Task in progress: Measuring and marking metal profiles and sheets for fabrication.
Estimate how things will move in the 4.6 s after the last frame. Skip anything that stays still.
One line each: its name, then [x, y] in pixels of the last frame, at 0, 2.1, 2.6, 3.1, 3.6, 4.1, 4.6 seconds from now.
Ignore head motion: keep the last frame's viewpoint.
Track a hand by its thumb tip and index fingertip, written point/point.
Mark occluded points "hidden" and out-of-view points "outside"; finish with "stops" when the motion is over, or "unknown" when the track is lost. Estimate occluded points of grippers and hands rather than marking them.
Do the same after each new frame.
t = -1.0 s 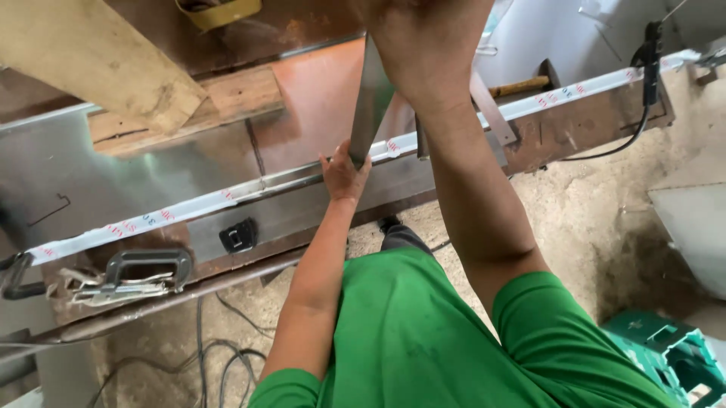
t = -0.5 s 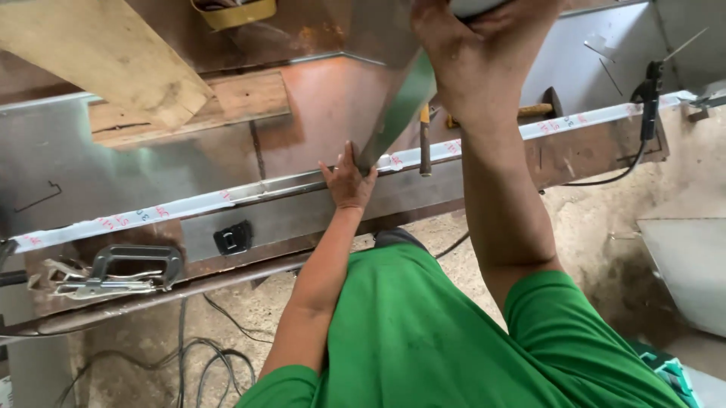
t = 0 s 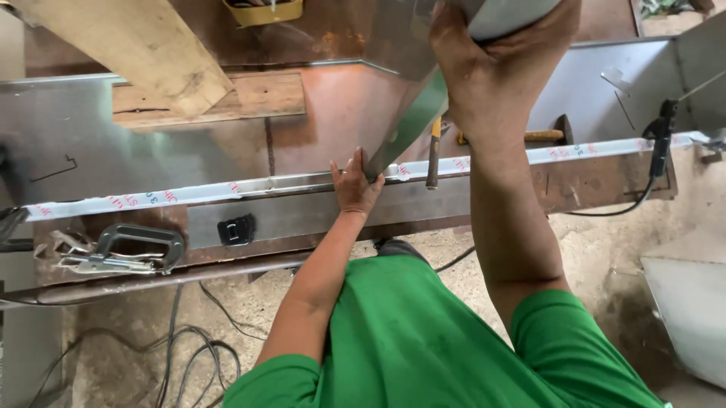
folded stainless steel panel: [414, 70] [489, 84] [456, 92] [403, 121] [193, 205] outside outside
left hand: [378, 174]/[356, 147] [379, 176]/[379, 199] [358, 162]/[373, 168] [292, 219]/[308, 216] [102, 319]/[114, 307] outside outside
right hand: outside/[473, 1] [628, 84]/[628, 54] unknown

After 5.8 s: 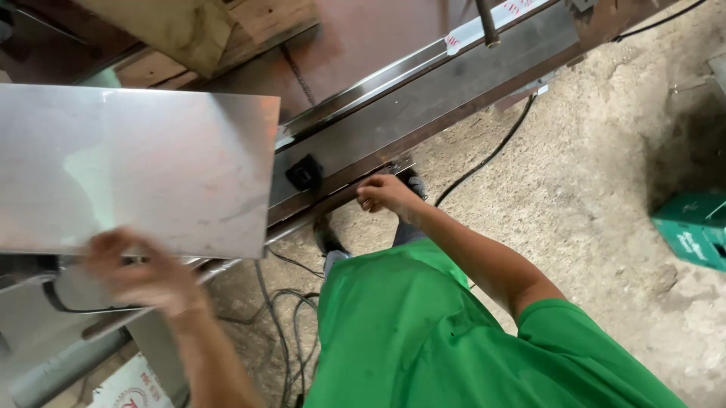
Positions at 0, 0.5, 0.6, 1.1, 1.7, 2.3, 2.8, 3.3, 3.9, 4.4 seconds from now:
black tape measure: [304, 173] [288, 162] [297, 159] [317, 135] [411, 77] [399, 57] [380, 8] outside [281, 1] outside
steel try square: [572, 25] [572, 25] [572, 25] outside outside outside stops
left hand: [129, 234]/[116, 237] [310, 168]/[284, 145] [313, 167]/[285, 144] [319, 125]/[306, 124] [426, 71]/[420, 69] [418, 54]/[406, 48] [399, 13]/outside outside outside outside
right hand: [357, 192]/[354, 194] [464, 44]/[487, 51] [468, 24]/[488, 36] outside outside outside [397, 13]/[402, 3] outside outside outside

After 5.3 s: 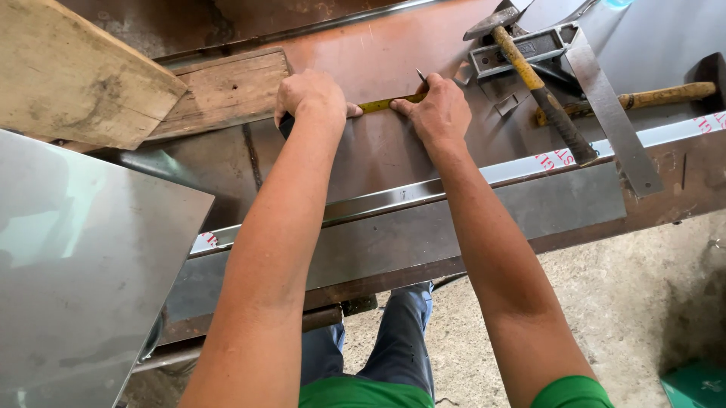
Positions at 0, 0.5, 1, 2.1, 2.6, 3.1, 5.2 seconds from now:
black tape measure: [290, 122] [289, 120] [289, 120] [289, 121] [290, 122] [294, 131] [239, 212]
steel try square: [596, 85] [596, 85] [596, 85] [596, 85] [596, 85] [596, 85] [355, 124]
thin metal scriber: [423, 78] [381, 121] [398, 121] [372, 122] [379, 124] [386, 145] [427, 96]
left hand: [362, 117]/[313, 105] [359, 120]/[309, 104] [361, 122]/[308, 109] [363, 126]/[309, 110] [364, 125]/[313, 110] [363, 130]/[314, 115] [344, 172]/[352, 155]
right hand: [393, 107]/[422, 100] [386, 126]/[376, 114] [402, 123]/[401, 117] [385, 132]/[378, 129] [384, 125]/[384, 123] [392, 139]/[394, 138] [411, 103]/[404, 69]

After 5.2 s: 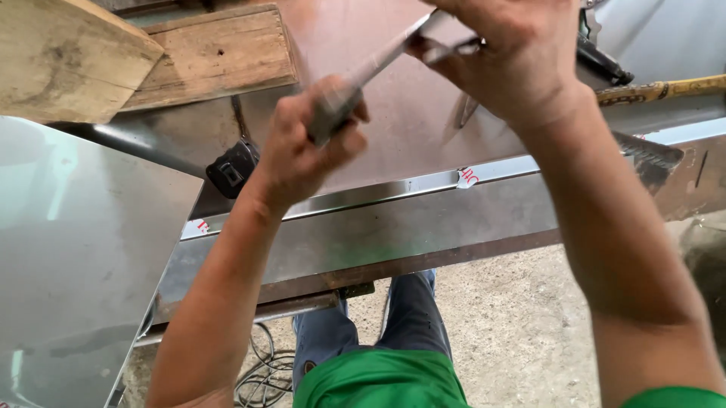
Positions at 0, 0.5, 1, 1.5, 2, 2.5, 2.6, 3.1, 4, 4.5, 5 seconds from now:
steel try square: [369, 70] [372, 122] [361, 134] [364, 132] [364, 132] [367, 132] [367, 133] [370, 134] [368, 142] stops
thin metal scriber: [467, 45] [426, 78] [397, 125] [384, 151] [381, 150] [382, 151] [382, 151] [418, 92] hidden hidden hidden
left hand: [365, 140]/[371, 115] [374, 157]/[349, 145] [340, 171]/[336, 167] [349, 180]/[348, 171] [352, 180]/[350, 171] [351, 180]/[351, 172] [351, 181]/[351, 172] [360, 181]/[369, 104] [356, 166]/[369, 107] [355, 171]/[367, 107] [355, 165]/[365, 111]
right hand: [446, 52]/[444, 6] [420, 86]/[427, 91] [395, 142]/[403, 134] [391, 166]/[394, 159] [393, 167]/[396, 162] [393, 169]/[397, 163] [394, 170]/[397, 164] [420, 113]/[416, 97] [390, 28]/[380, 26] [418, 166]/[417, 170] [407, 144]/[406, 139]

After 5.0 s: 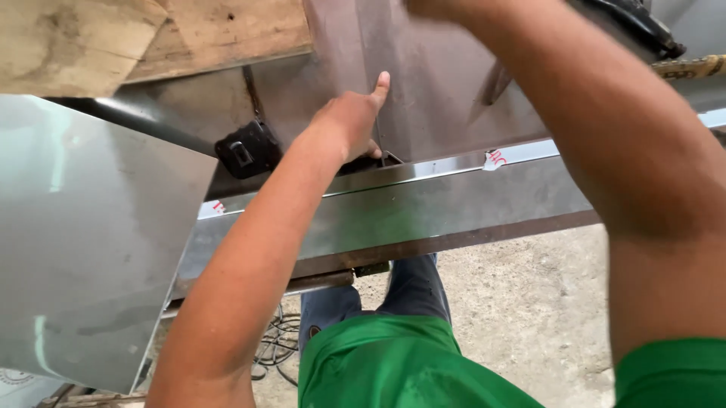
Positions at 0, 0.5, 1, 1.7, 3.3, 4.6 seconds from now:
steel try square: [388, 116] [387, 118] [386, 121] [380, 120] [353, 138] [369, 131]
thin metal scriber: hidden hidden [457, 119] [480, 150] [386, 108] [376, 113]
left hand: [371, 138]/[383, 77] [371, 153]/[386, 79] [369, 157]/[382, 71] [368, 159]/[378, 77] [367, 15]/[358, 2] [369, 11]/outside
right hand: [429, 116]/[429, 110] [423, 87]/[420, 86] [475, 141]/[472, 131] [496, 174]/[492, 163] [385, 129]/[402, 132] [371, 145]/[401, 136]

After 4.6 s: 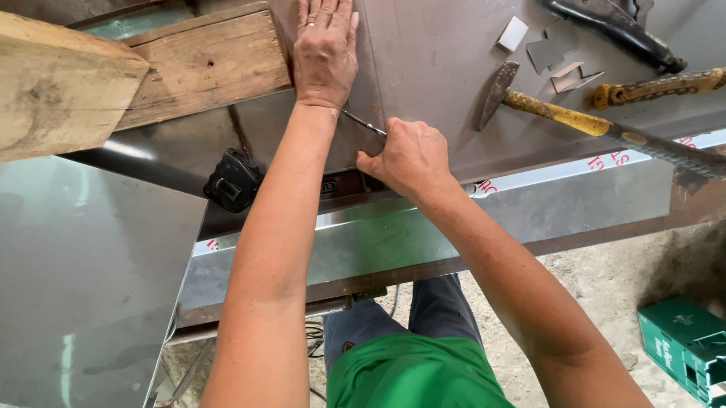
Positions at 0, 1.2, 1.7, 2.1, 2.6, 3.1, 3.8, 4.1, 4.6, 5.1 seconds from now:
black tape measure: [233, 184] [233, 184] [233, 184] [233, 184] [233, 184] [233, 184] [287, 163] [253, 148] [485, 316] [366, 205]
steel try square: [358, 142] [368, 138] [370, 136] [374, 136] [370, 133] [373, 178] hidden hidden hidden hidden
thin metal scriber: [365, 124] [368, 128] [406, 17] outside [392, 54] [457, 288] [459, 321] [471, 330] hidden hidden
left hand: [353, 16]/outside [354, 21]/outside [352, 19]/outside [354, 22]/outside [357, 17]/outside [366, 152]/[358, 143] [305, 188]/[271, 164] [290, 181]/[229, 145] [516, 366]/[511, 303] [390, 212]/[371, 193]
right hand: [361, 157]/[392, 147] [364, 157]/[397, 146] [423, 46]/[415, 14] [380, 19]/outside [418, 70]/[408, 66] [464, 301]/[463, 286] [453, 337]/[453, 326] [471, 342]/[471, 328] [524, 314]/[513, 283] [504, 188]/[528, 181]

